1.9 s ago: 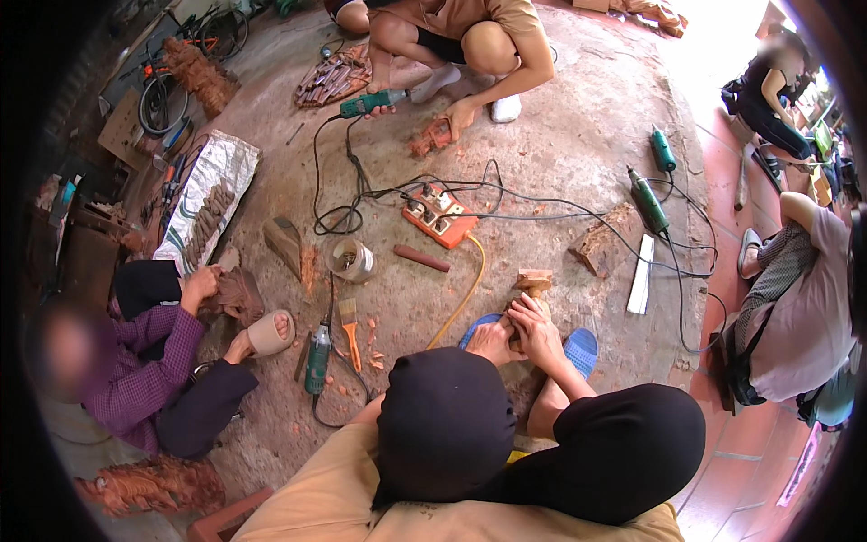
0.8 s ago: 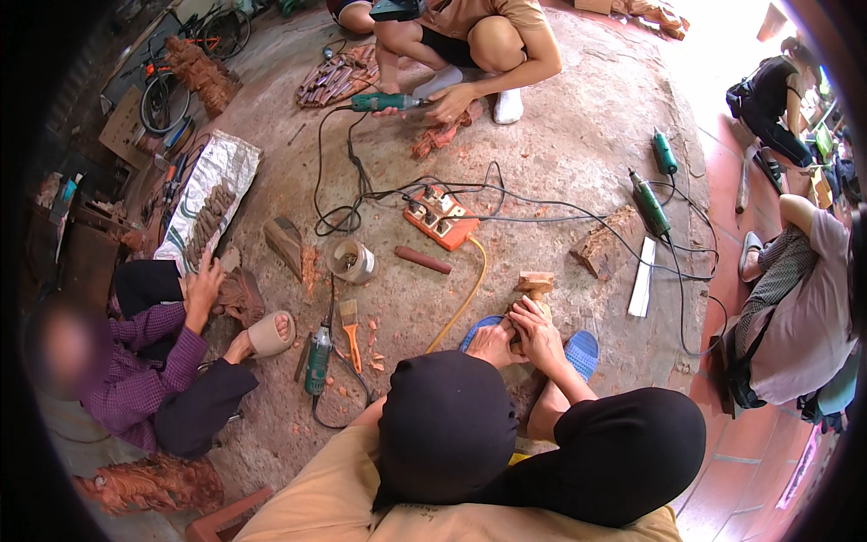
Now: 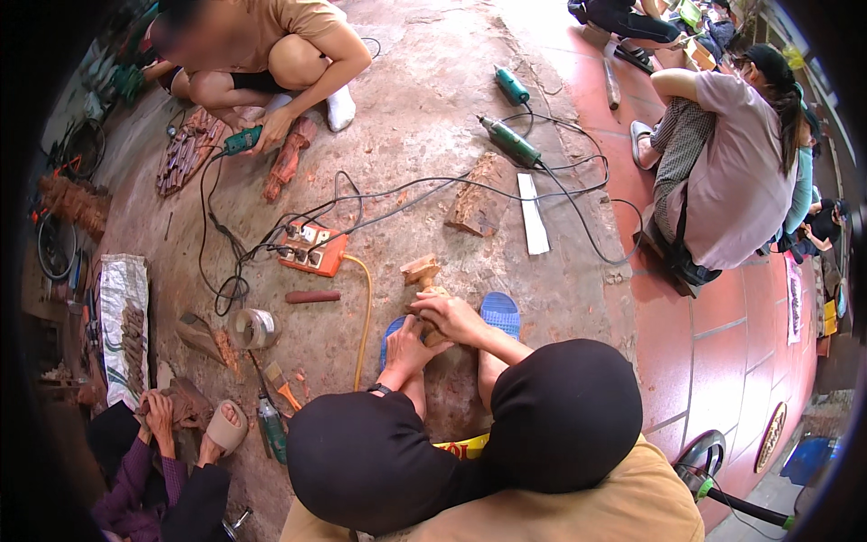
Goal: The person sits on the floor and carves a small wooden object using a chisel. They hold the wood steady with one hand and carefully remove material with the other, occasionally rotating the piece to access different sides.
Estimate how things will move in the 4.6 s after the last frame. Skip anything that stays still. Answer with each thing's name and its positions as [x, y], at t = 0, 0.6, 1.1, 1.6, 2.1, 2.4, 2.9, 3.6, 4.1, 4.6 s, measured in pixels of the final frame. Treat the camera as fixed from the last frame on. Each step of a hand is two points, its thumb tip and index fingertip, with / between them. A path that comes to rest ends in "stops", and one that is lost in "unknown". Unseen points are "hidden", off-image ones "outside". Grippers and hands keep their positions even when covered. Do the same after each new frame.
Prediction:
right hand: [424, 315]/[415, 304] [504, 126]/[527, 102] [496, 111]/[520, 83] [418, 270]/[412, 242] [437, 318]/[418, 304] [438, 312]/[422, 297] [435, 314]/[418, 304] [439, 312]/[420, 303] [431, 311]/[421, 304] [430, 311]/[421, 304]

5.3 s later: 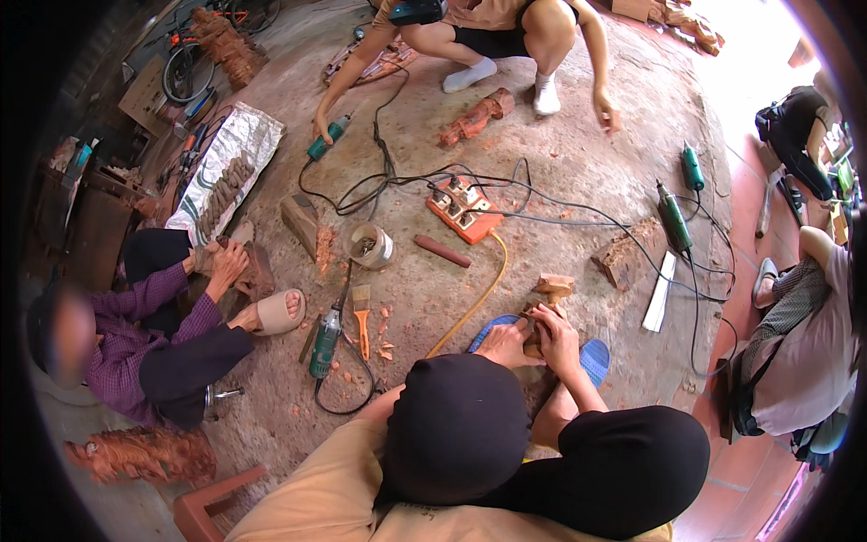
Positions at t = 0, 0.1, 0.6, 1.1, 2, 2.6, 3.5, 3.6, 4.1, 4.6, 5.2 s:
left hand: [540, 360]/[528, 336] [543, 362]/[528, 336] [464, 259]/[461, 247] [405, 140]/[401, 109] [521, 366]/[516, 344] [546, 362]/[538, 328] [544, 355]/[533, 317] [543, 357]/[535, 322] [537, 358]/[529, 331] stops

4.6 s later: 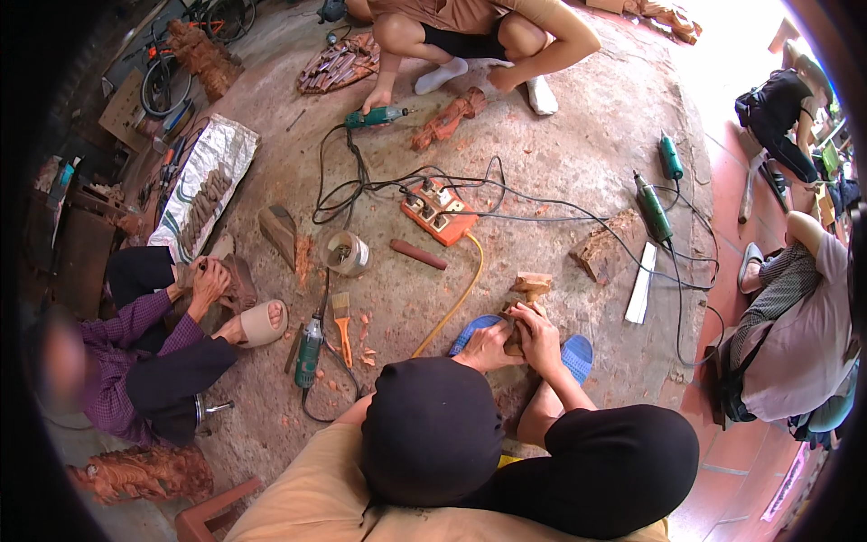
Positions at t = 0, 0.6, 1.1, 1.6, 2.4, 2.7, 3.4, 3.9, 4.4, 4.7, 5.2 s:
left hand: [523, 355]/[515, 326] [525, 356]/[517, 330] [521, 355]/[515, 330] [528, 358]/[516, 328] [527, 360]/[512, 335] [522, 360]/[508, 338] [517, 356]/[511, 331] [521, 356]/[510, 333] [474, 247]/[475, 237] [413, 102]/[419, 75] [412, 118]/[416, 88]

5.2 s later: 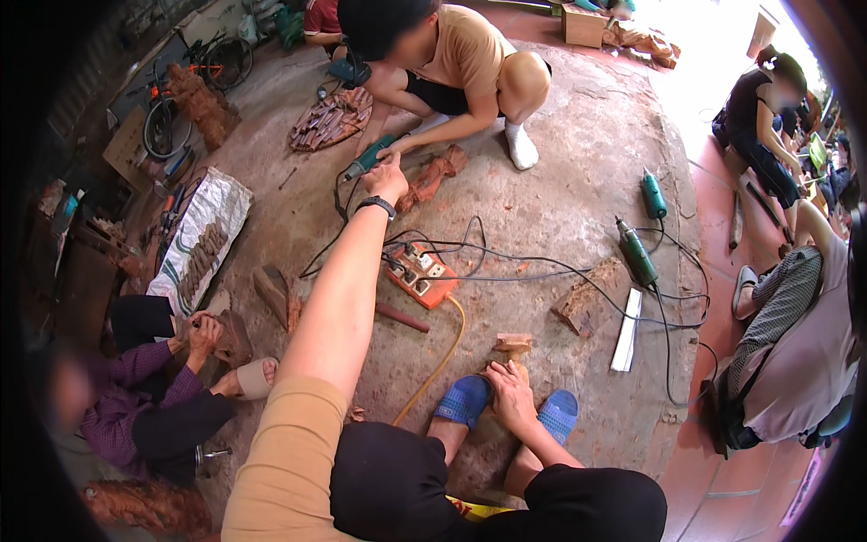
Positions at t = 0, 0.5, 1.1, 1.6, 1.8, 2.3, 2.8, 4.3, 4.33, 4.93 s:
left hand: [393, 182]/[396, 150] [397, 177]/[401, 151] [466, 420]/[463, 396] [506, 411]/[499, 375] [504, 412]/[499, 382] [504, 412]/[500, 381] [504, 412]/[499, 381] [505, 412]/[495, 391] stops

